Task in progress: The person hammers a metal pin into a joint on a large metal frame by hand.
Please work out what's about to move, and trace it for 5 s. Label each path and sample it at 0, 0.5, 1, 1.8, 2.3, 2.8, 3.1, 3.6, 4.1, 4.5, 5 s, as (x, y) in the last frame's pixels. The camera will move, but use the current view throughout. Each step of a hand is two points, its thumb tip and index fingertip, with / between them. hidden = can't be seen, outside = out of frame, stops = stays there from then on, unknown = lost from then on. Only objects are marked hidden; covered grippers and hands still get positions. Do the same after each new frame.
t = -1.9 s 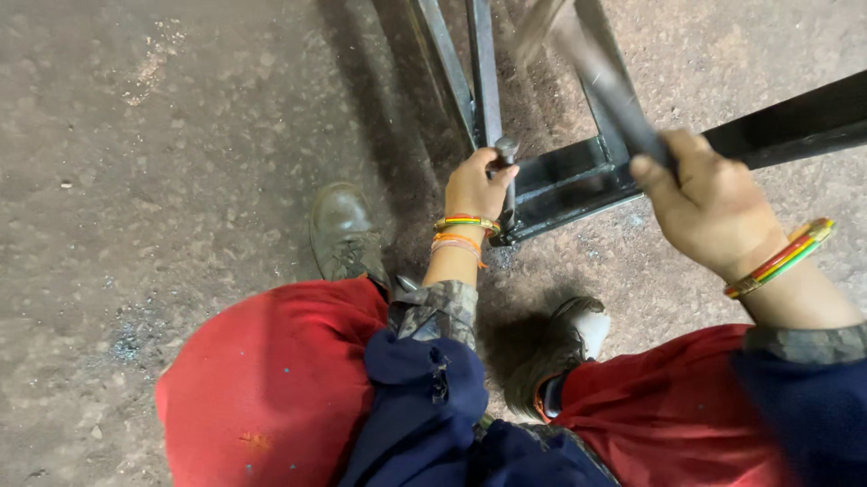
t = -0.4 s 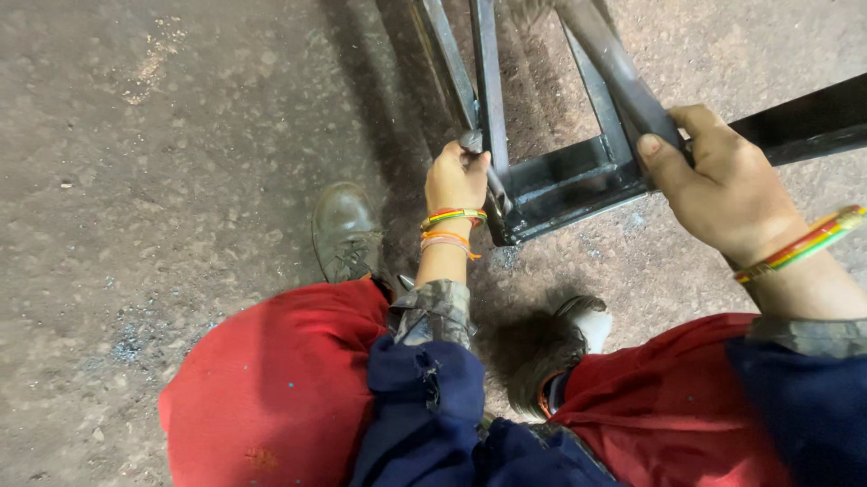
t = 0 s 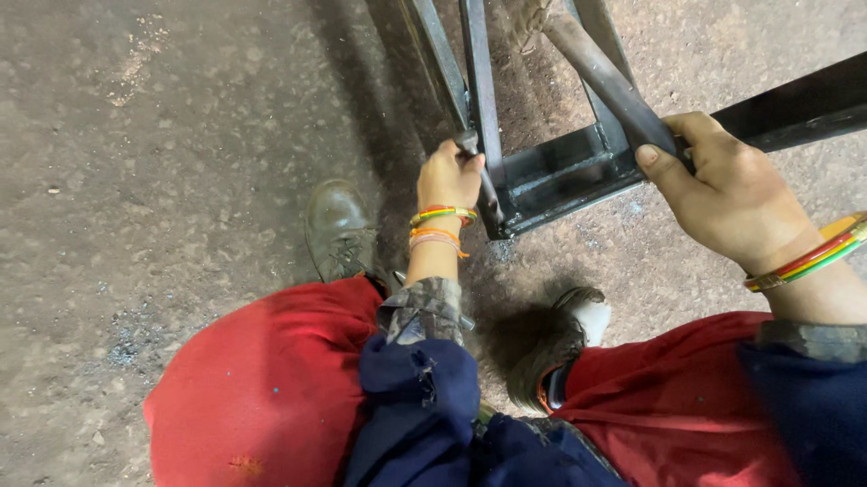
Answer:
steel hammer with ribbed head: (620, 97) (622, 92) (606, 91) (607, 124) (624, 137) (632, 159) (632, 173) (628, 178) (657, 194) (666, 204) (658, 207)
round-headed metal pin (chisel): (481, 176) (489, 178) (491, 175) (478, 169) (472, 177) (444, 155) (453, 171) (461, 146) (507, 139) (481, 145) (472, 132)
left hand: (481, 157)/(468, 145) (491, 163)/(478, 148) (495, 164)/(479, 151) (476, 154)/(464, 145) (469, 161)/(458, 151) (437, 141)/(423, 131) (448, 157)/(432, 147) (475, 140)/(459, 127) (500, 148)/(506, 131) (487, 150)/(485, 141) (491, 133)/(474, 110)
right hand: (639, 155)/(655, 135) (642, 155)/(663, 131) (609, 147)/(624, 137) (633, 172)/(648, 150) (657, 194)/(674, 172) (664, 212)/(677, 187) (659, 218)/(674, 196) (659, 227)/(672, 204) (683, 240)/(688, 223) (696, 258)/(696, 245) (683, 259)/(683, 243)

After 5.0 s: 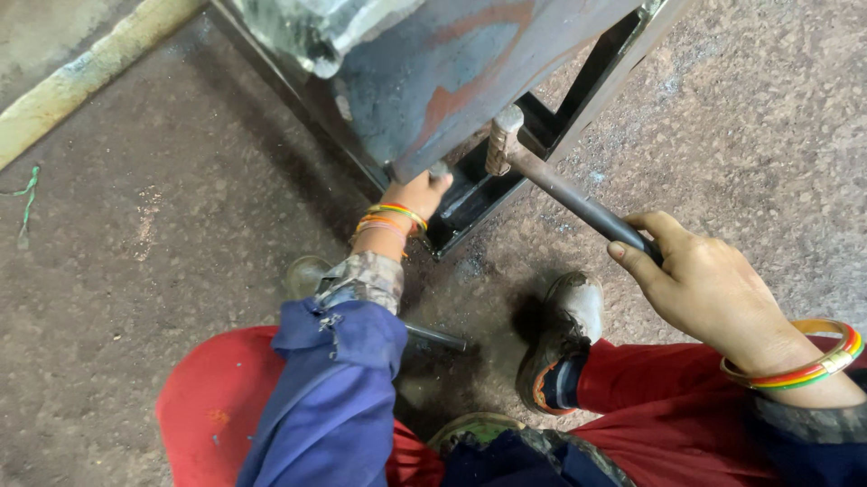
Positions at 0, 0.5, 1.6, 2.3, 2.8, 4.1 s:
steel hammer with ribbed head: (580, 203) (558, 204) (546, 207) (523, 200) (547, 201) (503, 223)
round-headed metal pin (chisel): (436, 180) (398, 174) (445, 192) stops
left hand: (450, 175)/(434, 160) (410, 153)/(388, 155) (453, 195)/(440, 183) (454, 197)/(447, 187) (448, 193)/(438, 185) (452, 195)/(441, 193)
right hand: (616, 248)/(628, 227) (594, 249)/(609, 226) (579, 248)/(592, 226) (536, 255)/(550, 231) (545, 250)/(554, 231) (513, 249)/(527, 240)

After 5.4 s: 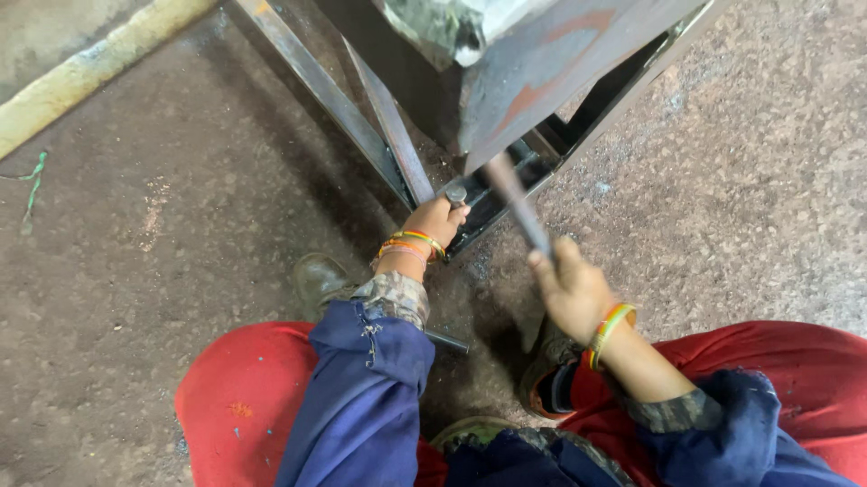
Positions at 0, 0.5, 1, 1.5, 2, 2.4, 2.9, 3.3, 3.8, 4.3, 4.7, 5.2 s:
steel hammer with ribbed head: (526, 219) (551, 209) (543, 216) (537, 220) (506, 201) (482, 151) (471, 185) (469, 198) (484, 173) (525, 207) (525, 201) (511, 194)
round-headed metal pin (chisel): (454, 202) (452, 200) (446, 203) (433, 211) (448, 213) (459, 210) (466, 210) (468, 200) (465, 209) (467, 193) (446, 195) (456, 198)
left hand: (467, 207)/(457, 210) (466, 200)/(457, 207) (456, 199)/(453, 206) (440, 195)/(441, 199) (459, 198)/(460, 205) (470, 194)/(471, 200) (474, 193)/(476, 199) (483, 193)/(486, 204) (470, 190)/(472, 194) (473, 183)/(474, 187) (458, 190)/(448, 199) (469, 199)/(458, 199)
right hand: (530, 258)/(539, 267) (550, 231)/(545, 244) (545, 239)/(543, 257) (539, 243)/(542, 259) (519, 242)/(535, 237) (505, 205)/(529, 199) (493, 213)/(520, 213) (491, 223)/(515, 219) (509, 208)/(521, 220) (533, 221)/(529, 241) (532, 214)/(529, 233) (518, 216)/(520, 232)

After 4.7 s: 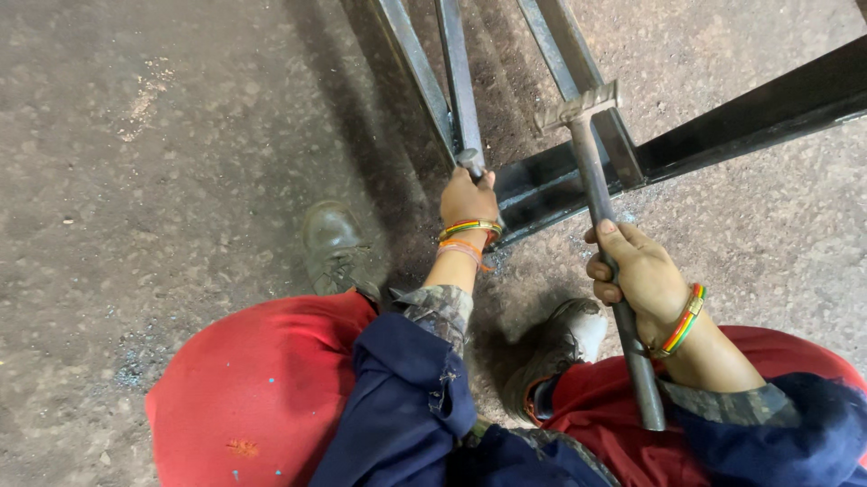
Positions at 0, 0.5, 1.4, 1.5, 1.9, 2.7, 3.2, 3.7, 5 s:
steel hammer with ribbed head: (599, 206) (591, 196) (583, 207) (605, 196) (570, 211) (586, 208) (572, 207) (595, 222) (655, 189)
round-headed metal pin (chisel): (474, 173) (488, 180) (489, 180) (495, 177) (500, 184) (492, 180) (528, 188) (499, 187) (512, 184)
left hand: (491, 172)/(474, 177) (503, 185)/(488, 181) (505, 183)/(490, 181) (512, 183)/(495, 182) (516, 189)/(501, 184) (510, 182)/(495, 179) (541, 198)/(525, 189) (521, 188)/(505, 180) (525, 194)/(509, 184)
right hand: (606, 221)/(590, 239) (597, 221)/(583, 236) (590, 247)/(591, 250) (609, 244)/(605, 245) (592, 260)/(596, 261) (599, 250)/(602, 254) (594, 251)/(603, 252) (611, 263)/(614, 271) (653, 238)/(641, 235)

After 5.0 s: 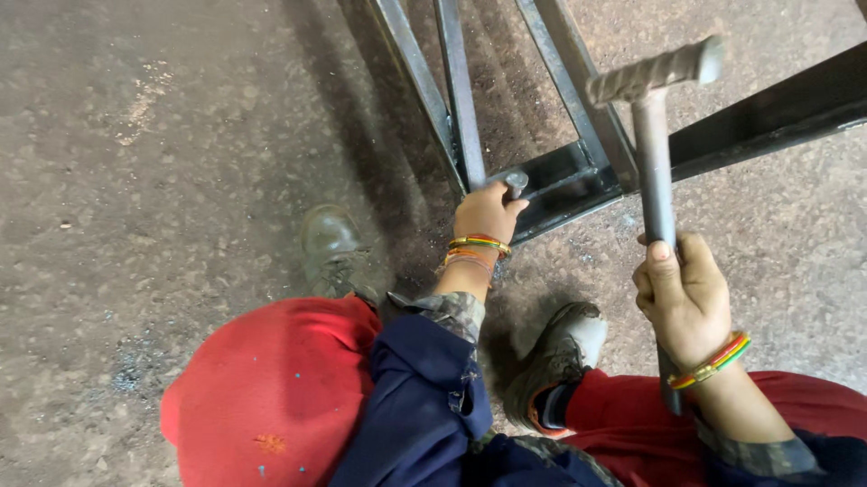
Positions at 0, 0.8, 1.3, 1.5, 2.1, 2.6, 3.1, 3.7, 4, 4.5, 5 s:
steel hammer with ribbed head: (657, 203) (630, 216) (607, 218) (620, 221) (615, 221) (606, 221) (598, 310) (493, 324) (487, 333) (470, 357) (470, 357)
round-headed metal pin (chisel): (512, 191) (533, 193) (490, 186) (485, 186) (473, 191) (461, 181) (400, 196) (454, 303) (537, 317) (535, 253) (526, 210)
left hand: (525, 201)/(509, 191) (546, 203)/(532, 194) (511, 186)/(493, 184) (506, 186)/(487, 182) (494, 188)/(482, 188) (471, 172)/(459, 167) (394, 185)/(385, 176) (477, 296)/(471, 281) (537, 338)/(543, 308) (684, 484)/(663, 375) (649, 470)/(606, 387)
right hand: (654, 251)/(642, 247) (626, 268)/(632, 267) (621, 270)/(625, 264) (628, 269)/(629, 264) (624, 270)/(627, 263) (611, 266)/(616, 259) (581, 301)/(576, 306) (495, 294)/(499, 288) (540, 282)/(509, 301) (554, 258)/(547, 253) (529, 224)/(542, 201)

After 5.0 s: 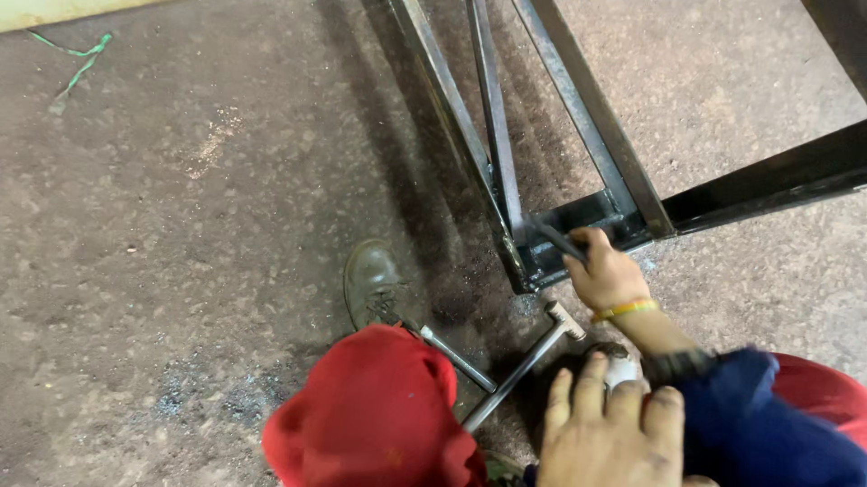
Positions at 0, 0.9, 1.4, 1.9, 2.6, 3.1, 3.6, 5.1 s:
steel hammer with ribbed head: (523, 368) (523, 368) (523, 368) (523, 368) (523, 368) (523, 368) (493, 403) (688, 283)
round-headed metal pin (chisel): (564, 243) (518, 209) (518, 193) (508, 193) (504, 169) (562, 288) (496, 316) (478, 255)
left hand: (705, 471)/(658, 397) (609, 362)/(578, 332) (604, 351)/(577, 328) (604, 347)/(579, 326) (596, 337)/(572, 320) (563, 321)/(552, 304) (515, 315)/(511, 308) (484, 247)/(472, 238)
right hand: (567, 256)/(578, 236) (528, 223)/(519, 210) (528, 200)/(530, 193) (517, 186)/(512, 191) (512, 177)/(516, 173) (596, 307)/(591, 274) (525, 364)/(527, 365) (672, 284)/(662, 261)

